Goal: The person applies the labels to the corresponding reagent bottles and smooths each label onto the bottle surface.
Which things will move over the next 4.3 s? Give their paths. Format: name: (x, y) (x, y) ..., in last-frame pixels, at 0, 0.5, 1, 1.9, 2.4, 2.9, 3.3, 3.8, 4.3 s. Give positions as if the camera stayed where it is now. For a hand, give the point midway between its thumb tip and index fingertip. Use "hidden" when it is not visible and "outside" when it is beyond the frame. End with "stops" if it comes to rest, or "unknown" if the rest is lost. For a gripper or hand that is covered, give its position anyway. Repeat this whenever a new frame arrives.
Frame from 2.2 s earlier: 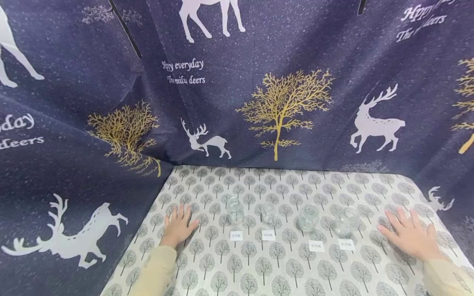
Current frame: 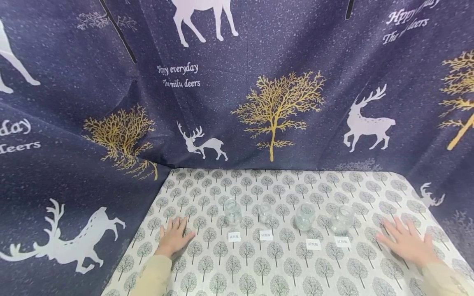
right hand: (383, 228) (382, 219) (379, 209) (360, 219) (356, 222) (351, 232) (348, 238) stops

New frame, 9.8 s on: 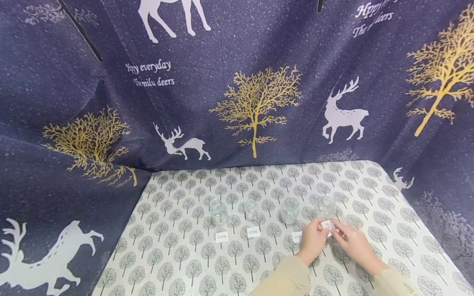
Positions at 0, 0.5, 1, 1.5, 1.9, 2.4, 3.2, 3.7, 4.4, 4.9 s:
white paper label: (327, 225) (326, 224) (330, 229) (330, 233) (333, 235) (334, 239) (335, 242) (333, 237) (348, 235) (347, 236)
left hand: (328, 226) (328, 225) (331, 228) (331, 230) (331, 229) (332, 227) (330, 232) (333, 236) (331, 233) (327, 236)
right hand: (332, 226) (332, 227) (332, 227) (332, 231) (334, 231) (334, 235) (334, 239) (334, 237) (347, 228) (346, 228)

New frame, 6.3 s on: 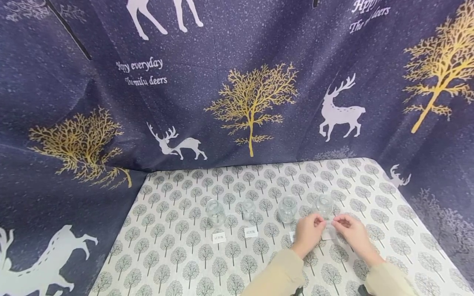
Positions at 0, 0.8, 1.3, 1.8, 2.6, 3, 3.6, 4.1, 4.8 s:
left hand: (326, 224) (324, 218) (323, 217) (321, 207) (323, 207) (323, 208) (320, 208) (322, 207) (325, 209)
right hand: (333, 222) (332, 216) (332, 215) (329, 208) stops

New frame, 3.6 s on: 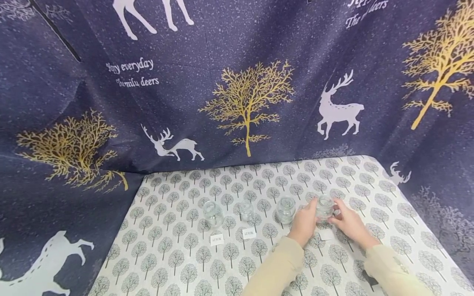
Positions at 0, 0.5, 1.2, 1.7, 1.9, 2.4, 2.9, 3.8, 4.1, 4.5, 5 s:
left hand: (319, 208) (321, 207) (324, 209) (324, 208) (322, 211) (309, 221) (294, 231) (292, 240) (292, 241) (292, 240) (289, 232)
right hand: (329, 209) (331, 208) (329, 210) (330, 210) (335, 208) (324, 209) (297, 228) (296, 239) (296, 239) (296, 239) (297, 233)

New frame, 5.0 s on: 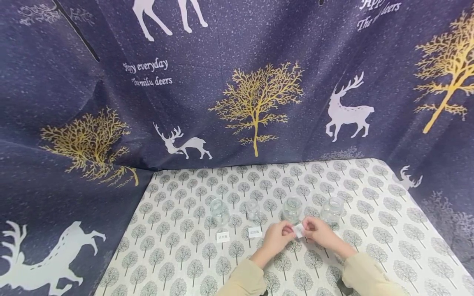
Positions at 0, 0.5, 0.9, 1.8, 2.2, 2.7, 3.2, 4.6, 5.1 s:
white paper label: (298, 230) (297, 230) (296, 230) (296, 233) (297, 232) (298, 233) (299, 235) (299, 240) (299, 232)

